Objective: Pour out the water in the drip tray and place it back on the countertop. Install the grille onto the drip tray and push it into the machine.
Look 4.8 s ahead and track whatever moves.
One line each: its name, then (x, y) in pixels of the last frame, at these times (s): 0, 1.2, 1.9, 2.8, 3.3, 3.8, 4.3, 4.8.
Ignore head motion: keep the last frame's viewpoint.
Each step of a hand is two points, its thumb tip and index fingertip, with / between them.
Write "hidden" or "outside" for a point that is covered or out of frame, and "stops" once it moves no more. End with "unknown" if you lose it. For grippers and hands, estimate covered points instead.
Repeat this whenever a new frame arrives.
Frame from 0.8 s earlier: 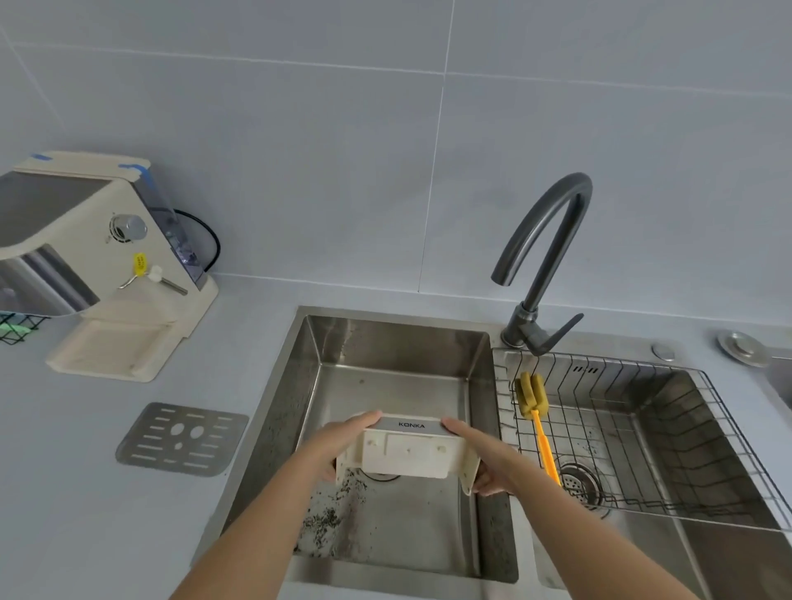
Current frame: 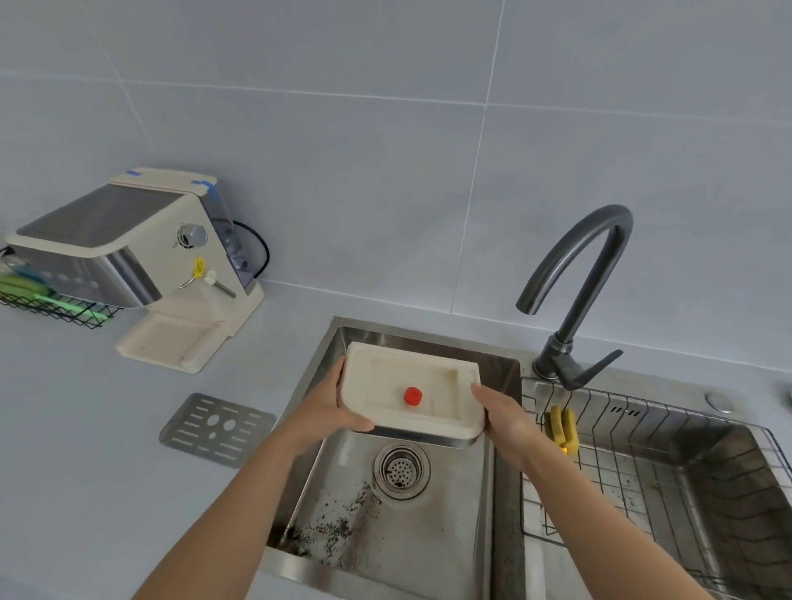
cream plastic drip tray: (412, 393) (231, 435) (165, 506) (158, 512) stops
slotted metal grille: (218, 429) (218, 429) (218, 429) (218, 429) (218, 430) (223, 430) (217, 426) (193, 426)
left hand: (373, 428)/(362, 358) (154, 425)/(177, 391) (87, 496)/(120, 465) (140, 433)/(161, 397) (178, 445)/(214, 383) (180, 450)/(209, 397) (187, 436)/(201, 394) (165, 414)/(180, 389)
right hand: (472, 385)/(454, 390) (278, 452)/(275, 448) (201, 525)/(209, 517) (228, 447)/(260, 417) (231, 466)/(263, 408) (233, 467)/(273, 406) (230, 463)/(260, 412) (216, 440)/(246, 402)

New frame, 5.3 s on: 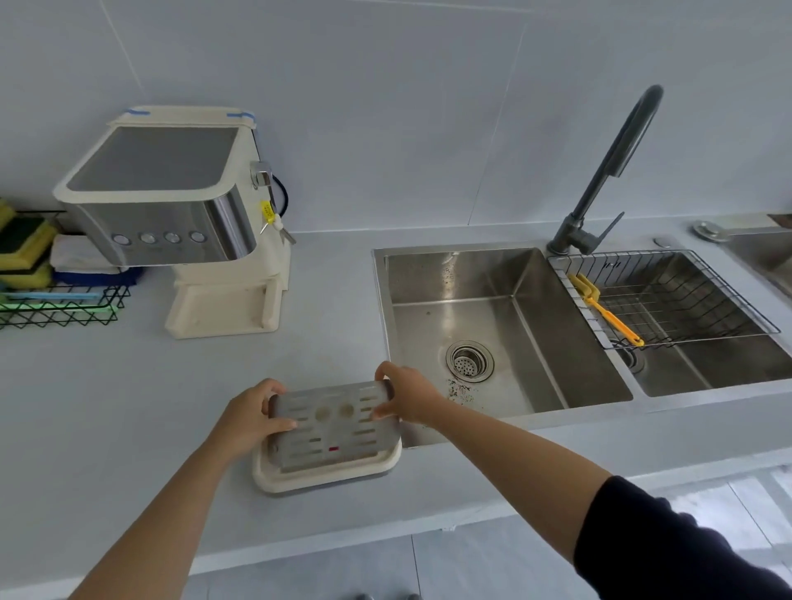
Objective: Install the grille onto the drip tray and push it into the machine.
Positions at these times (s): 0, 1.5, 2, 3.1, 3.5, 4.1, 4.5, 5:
cream plastic drip tray: (328, 455) (328, 455) (330, 442) (259, 375) (215, 352) (226, 339) (231, 328) (235, 321)
slotted metal grille: (333, 424) (327, 437) (328, 438) (252, 369) (201, 344) (213, 330) (219, 319) (225, 309)
left hand: (296, 426)/(288, 400) (295, 453)/(270, 412) (309, 504)/(280, 434) (230, 426)/(201, 361) (175, 392)/(161, 339) (188, 373)/(173, 321) (195, 356)/(173, 304) (202, 341)/(166, 292)
right hand: (372, 416)/(377, 383) (358, 442)/(373, 380) (366, 492)/(386, 391) (295, 411)/(301, 329) (235, 385)/(252, 307) (242, 367)/(263, 299) (251, 351)/(269, 295) (259, 335)/(273, 291)

